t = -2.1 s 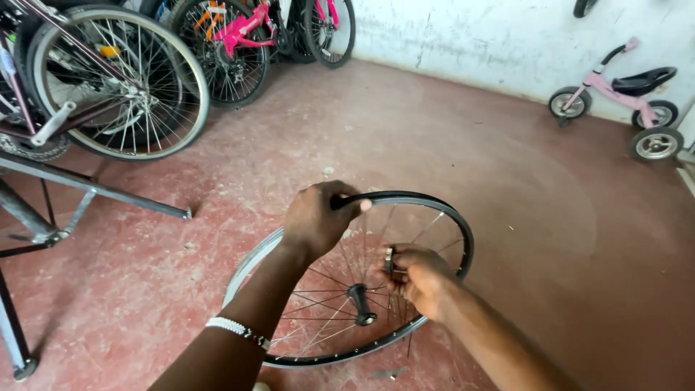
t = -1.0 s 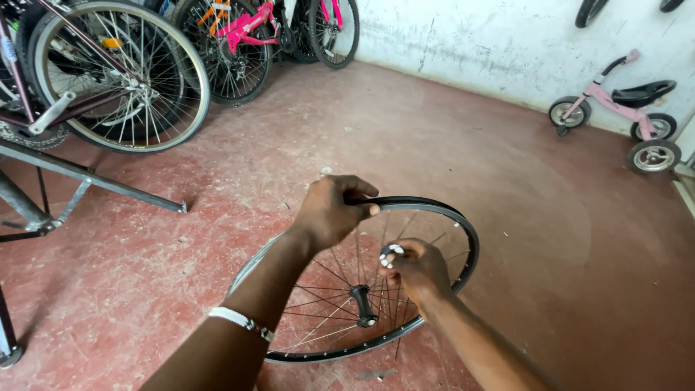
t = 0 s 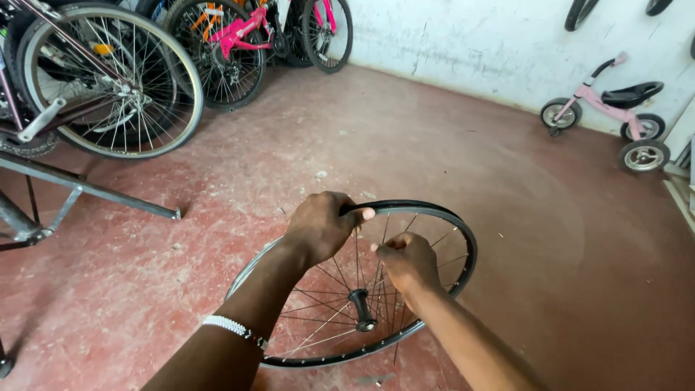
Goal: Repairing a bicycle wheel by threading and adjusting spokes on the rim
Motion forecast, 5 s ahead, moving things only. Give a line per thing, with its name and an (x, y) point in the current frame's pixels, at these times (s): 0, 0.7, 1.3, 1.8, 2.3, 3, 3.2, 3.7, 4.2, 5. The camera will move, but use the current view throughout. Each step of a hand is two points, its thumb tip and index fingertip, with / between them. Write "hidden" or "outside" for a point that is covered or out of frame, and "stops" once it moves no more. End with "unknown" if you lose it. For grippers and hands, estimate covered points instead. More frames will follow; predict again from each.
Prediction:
small round metal spoke wrench: hidden (386, 263) (387, 264) (389, 264) (392, 267) (395, 266) (385, 265) (374, 271) (386, 260) (381, 249)
left hand: (367, 219)/(362, 226) (365, 214)/(359, 215) (370, 214)/(364, 214) (377, 217)/(371, 215) (380, 218)/(376, 214) (382, 217)/(375, 214) (382, 219)/(374, 216) (381, 219)/(374, 222) (389, 223)/(381, 228) (384, 216)/(378, 222)
right hand: (373, 257)/(380, 254) (385, 253)/(382, 257) (384, 252)/(380, 264) (390, 244)/(391, 262) (394, 263)/(391, 261) (391, 265)/(397, 258) (382, 270)/(387, 260) (378, 273)/(377, 261) (386, 258)/(390, 251) (378, 254)/(381, 247)

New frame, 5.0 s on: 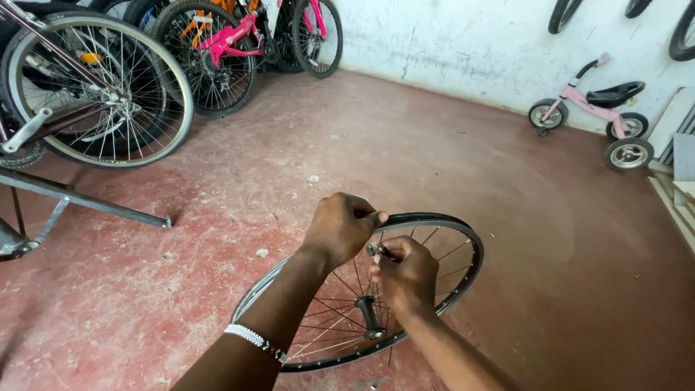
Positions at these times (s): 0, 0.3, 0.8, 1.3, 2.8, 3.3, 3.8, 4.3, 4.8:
small round metal spoke wrench: (377, 251) (381, 240) (382, 240) (376, 239) (382, 242) (379, 235) (384, 240) (392, 241) (407, 259)
right hand: (374, 256)/(377, 249) (373, 246)/(381, 238) (384, 243)/(389, 234) (376, 252)/(368, 234) (398, 235)/(391, 234) (370, 240)/(375, 230) (377, 239)/(385, 242) (381, 242)/(397, 252) (382, 246)/(396, 238)

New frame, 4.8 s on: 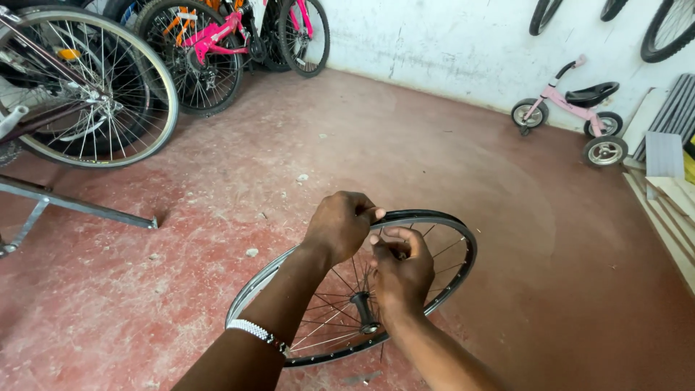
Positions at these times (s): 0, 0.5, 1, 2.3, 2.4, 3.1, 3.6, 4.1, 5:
small round metal spoke wrench: (399, 253) (393, 257) (388, 261) (401, 254) (399, 255) (397, 256) (399, 258) (398, 258) (379, 246)
left hand: (376, 212)/(372, 219) (378, 217)/(376, 218) (380, 218)/(382, 210) (370, 226)/(372, 216) (370, 225)/(372, 216) stops
right hand: (374, 240)/(387, 232) (383, 238)/(390, 227) (385, 235)/(387, 226) (393, 224)/(405, 222) (397, 224)/(406, 221) (393, 223)/(403, 223) (395, 225)/(402, 221) (404, 223)/(402, 222) (376, 248)/(374, 238)

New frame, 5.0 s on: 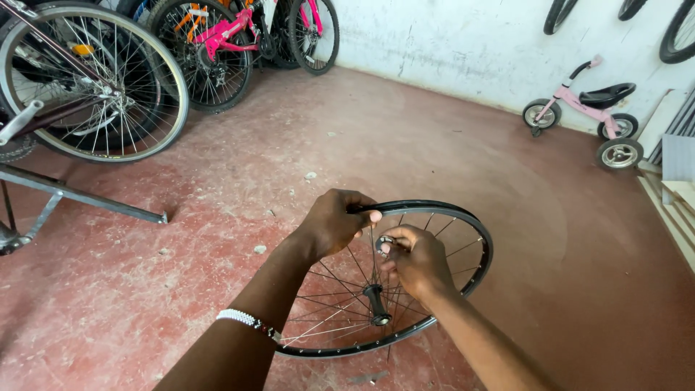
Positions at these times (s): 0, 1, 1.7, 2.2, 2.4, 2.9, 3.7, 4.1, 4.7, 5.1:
black spoked bicycle wheel without tire: (369, 290) (371, 291) (369, 291) (375, 291) (376, 290) (371, 292) (375, 291) (374, 294) (377, 289) (383, 284)
small round metal spoke wrench: (386, 245) (374, 232) (375, 233) (376, 235) (375, 232) (386, 239) hidden hidden hidden hidden
left hand: (376, 219)/(376, 212) (362, 213)/(377, 216) (369, 214)/(379, 216) (377, 215)/(374, 216) (379, 216)/(378, 220) (381, 237)/(384, 215) (387, 238)/(391, 218) (379, 236)/(387, 219) (381, 232)/(385, 216) (373, 223)/(365, 225)
right hand: (383, 248)/(381, 238) (367, 245)/(377, 238) (381, 239)/(384, 221) (391, 229)/(370, 229) (389, 229)/(376, 226) (389, 223)/(382, 233) (396, 238)/(400, 246) (385, 237)/(391, 228) (384, 236)/(390, 224) (398, 222)/(401, 216)

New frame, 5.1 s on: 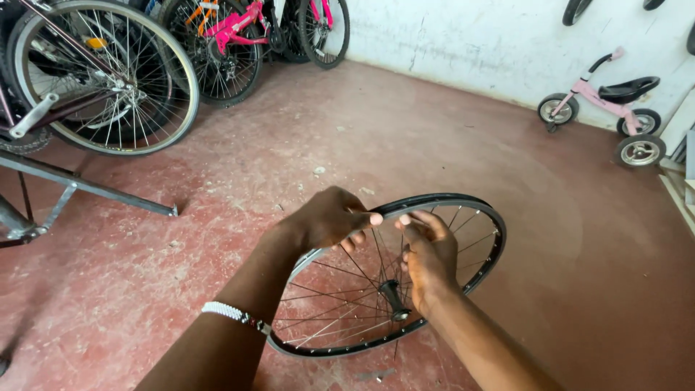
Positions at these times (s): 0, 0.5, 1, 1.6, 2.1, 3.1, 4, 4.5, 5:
black spoked bicycle wheel without tire: (389, 286) (376, 301) (362, 298) (370, 299) (375, 301) stops
left hand: (379, 223)/(371, 225) (377, 206)/(368, 213) (371, 208)/(362, 212) (376, 214)/(370, 211) (359, 237)/(366, 215) (375, 226)/(377, 213) stops
right hand: (404, 222)/(408, 216) (375, 237)/(380, 227) (371, 236)/(371, 227) (376, 237)/(379, 222) (384, 228)/(392, 223) (369, 233)/(375, 224) (367, 232)/(365, 221) (372, 234)/(372, 223) (373, 235)/(371, 223)

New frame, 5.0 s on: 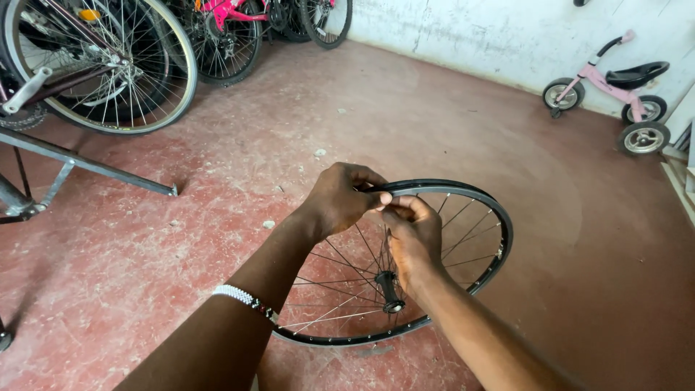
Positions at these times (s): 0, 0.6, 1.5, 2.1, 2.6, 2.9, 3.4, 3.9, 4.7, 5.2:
black spoked bicycle wheel without tire: (388, 275) (387, 273) (394, 277) (395, 273) (375, 280) (366, 279) (370, 276) stops
small round metal spoke wrench: hidden hidden hidden hidden hidden hidden (396, 250) (407, 212) hidden hidden
right hand: (385, 210)/(383, 199) (391, 207)/(385, 199) (399, 206)/(397, 201) (407, 202)/(399, 200) (400, 200)/(402, 198) (403, 200)/(395, 197) (398, 233)/(390, 235) (405, 209)/(418, 199) (385, 210)/(386, 202) (382, 209)/(394, 200)

